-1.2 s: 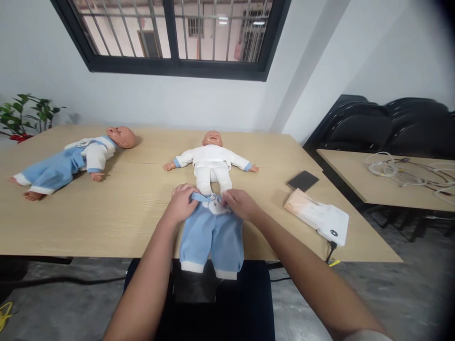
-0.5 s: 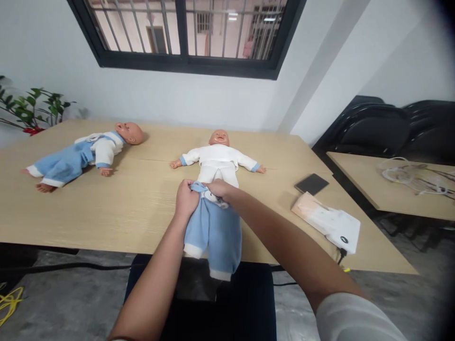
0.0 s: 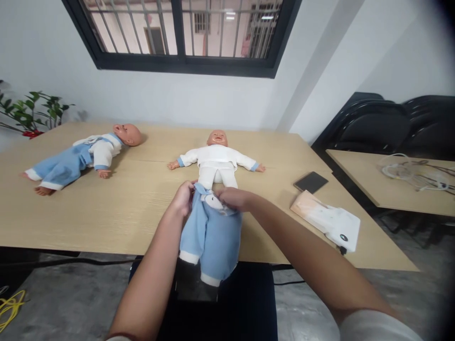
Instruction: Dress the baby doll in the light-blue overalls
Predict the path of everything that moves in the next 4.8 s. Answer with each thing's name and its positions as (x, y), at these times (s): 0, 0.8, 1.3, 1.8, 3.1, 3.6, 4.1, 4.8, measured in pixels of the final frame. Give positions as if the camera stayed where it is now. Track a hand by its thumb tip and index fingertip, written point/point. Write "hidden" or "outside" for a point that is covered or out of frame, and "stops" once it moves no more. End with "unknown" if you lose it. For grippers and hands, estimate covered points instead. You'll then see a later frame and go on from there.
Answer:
light-blue overalls: (211, 225) (210, 225) (219, 213) (222, 215) (227, 227) (226, 221) (225, 221) (226, 216)
left hand: (199, 184)/(205, 184) (206, 180)/(208, 187) (198, 191)/(204, 186) (195, 180)/(196, 178) (240, 206)/(242, 206) (242, 190)/(240, 191) (236, 186)/(244, 186) (231, 189)/(238, 190)
right hand: (216, 204)/(216, 203) (218, 207)/(220, 210) (222, 185)/(221, 189) (223, 196)/(222, 195) unknown

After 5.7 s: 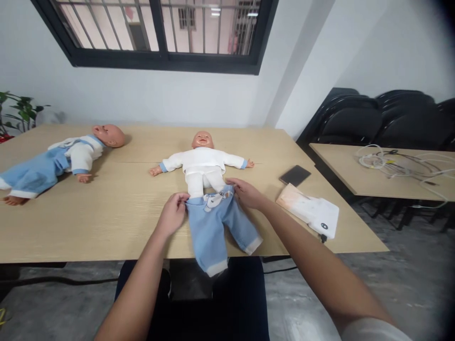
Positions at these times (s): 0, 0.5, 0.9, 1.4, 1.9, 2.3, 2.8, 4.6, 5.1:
light-blue overalls: (219, 218) (211, 205) (207, 191) (209, 196) (216, 216) (216, 219) (213, 224) (213, 217) (210, 202)
baby doll in white top: (203, 167) (203, 167) (203, 160) (204, 160) (208, 178) (208, 180) (208, 180) (208, 180) (208, 170)
left hand: (184, 200)/(189, 196) (183, 185)/(184, 185) (179, 172)/(180, 170) (192, 172)/(194, 171) (187, 187)/(188, 188) (198, 201)/(196, 195) (181, 200)/(180, 200) unknown
right hand: (234, 187)/(225, 182) (226, 178)/(224, 180) (226, 167)/(224, 169) (220, 177)/(214, 171) (231, 184)/(228, 185) (231, 180)/(223, 186) (223, 186)/(225, 209) (232, 194)/(229, 194) (232, 180)/(231, 184)

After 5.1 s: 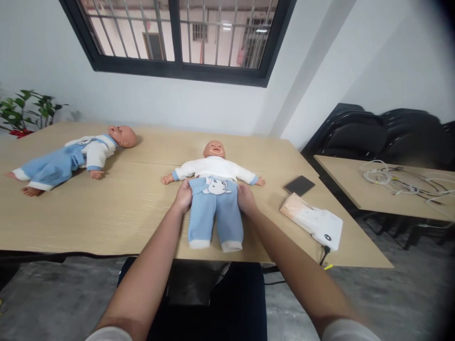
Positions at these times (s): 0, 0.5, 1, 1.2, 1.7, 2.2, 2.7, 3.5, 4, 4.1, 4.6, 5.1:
light-blue overalls: (215, 206) (218, 225) (217, 214) (216, 209) (218, 214) (217, 206) (219, 209) stops
baby doll in white top: (215, 175) (215, 190) (215, 185) stops
left hand: (202, 181)/(198, 181) (194, 197)/(193, 197) (194, 188)/(195, 188) (194, 185)/(196, 185) (203, 188)/(202, 189) (198, 183)/(196, 183) (210, 224)/(215, 217) (211, 214)/(211, 218) (207, 249)/(206, 238) (208, 250)/(206, 243) (200, 234)/(200, 235) (206, 207)/(220, 216)
right hand: (237, 186)/(236, 190) (239, 195)/(239, 199) (238, 192)/(237, 195) (237, 192)/(237, 195) (235, 195)/(231, 194) (232, 188)/(235, 192) (206, 275)/(205, 278) (209, 250)/(219, 242) (213, 240)/(219, 247) (211, 242)/(219, 247) (210, 245)/(223, 253) (210, 251)/(217, 247)

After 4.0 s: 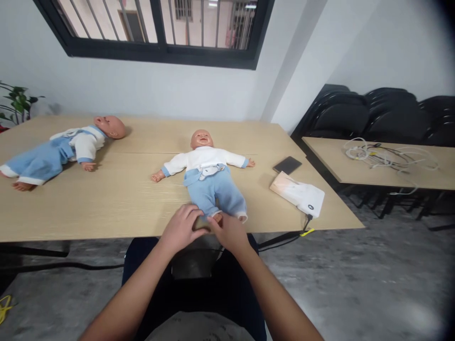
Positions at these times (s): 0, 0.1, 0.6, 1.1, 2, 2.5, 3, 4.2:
left hand: (205, 223)/(203, 214) (206, 224)/(204, 218) (198, 212)/(198, 213) (201, 187)/(216, 194) (226, 209)/(227, 211) (225, 210)/(225, 207) (220, 197)/(220, 196) (193, 160)/(195, 161)
right hand: (210, 215)/(216, 222) (208, 217)/(216, 222) (207, 219)/(220, 226) (207, 224)/(214, 222) (231, 217)/(237, 220) (239, 212)/(240, 220) (234, 216)/(236, 229) (227, 164)/(226, 168)

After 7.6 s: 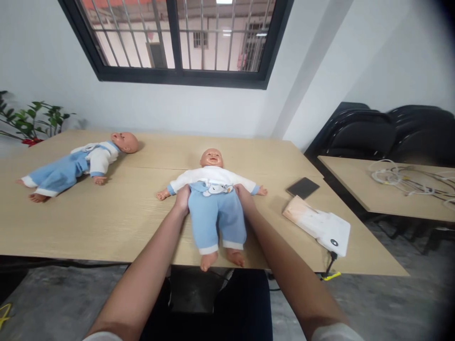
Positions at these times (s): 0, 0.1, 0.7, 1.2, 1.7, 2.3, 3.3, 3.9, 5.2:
light-blue overalls: (216, 209) (216, 210) (215, 208) (215, 206) (215, 207) (216, 213) (218, 213) (219, 226) (220, 233)
right hand: (233, 188)/(232, 191) (233, 190)/(232, 192) (233, 186)/(232, 191) (235, 184)/(232, 187) (228, 189)/(220, 184) (234, 190)/(237, 189) (230, 179)/(229, 182) (229, 205)/(231, 207) (233, 214)/(235, 217)

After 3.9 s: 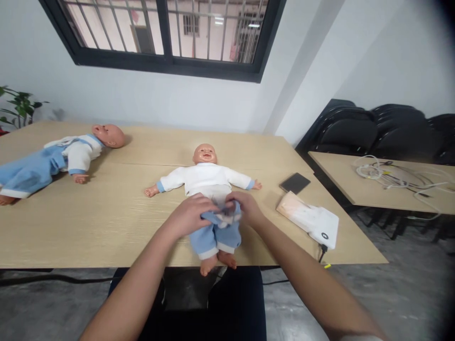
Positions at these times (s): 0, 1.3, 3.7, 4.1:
light-blue overalls: (215, 225) (216, 232) (211, 242) (211, 243)
left hand: (210, 219)/(220, 210) (207, 227)/(216, 210) (209, 223)/(209, 223) (212, 231)/(211, 219)
right hand: (226, 203)/(227, 206) (229, 212)/(231, 215) (226, 216)/(225, 221) (230, 216)/(232, 222)

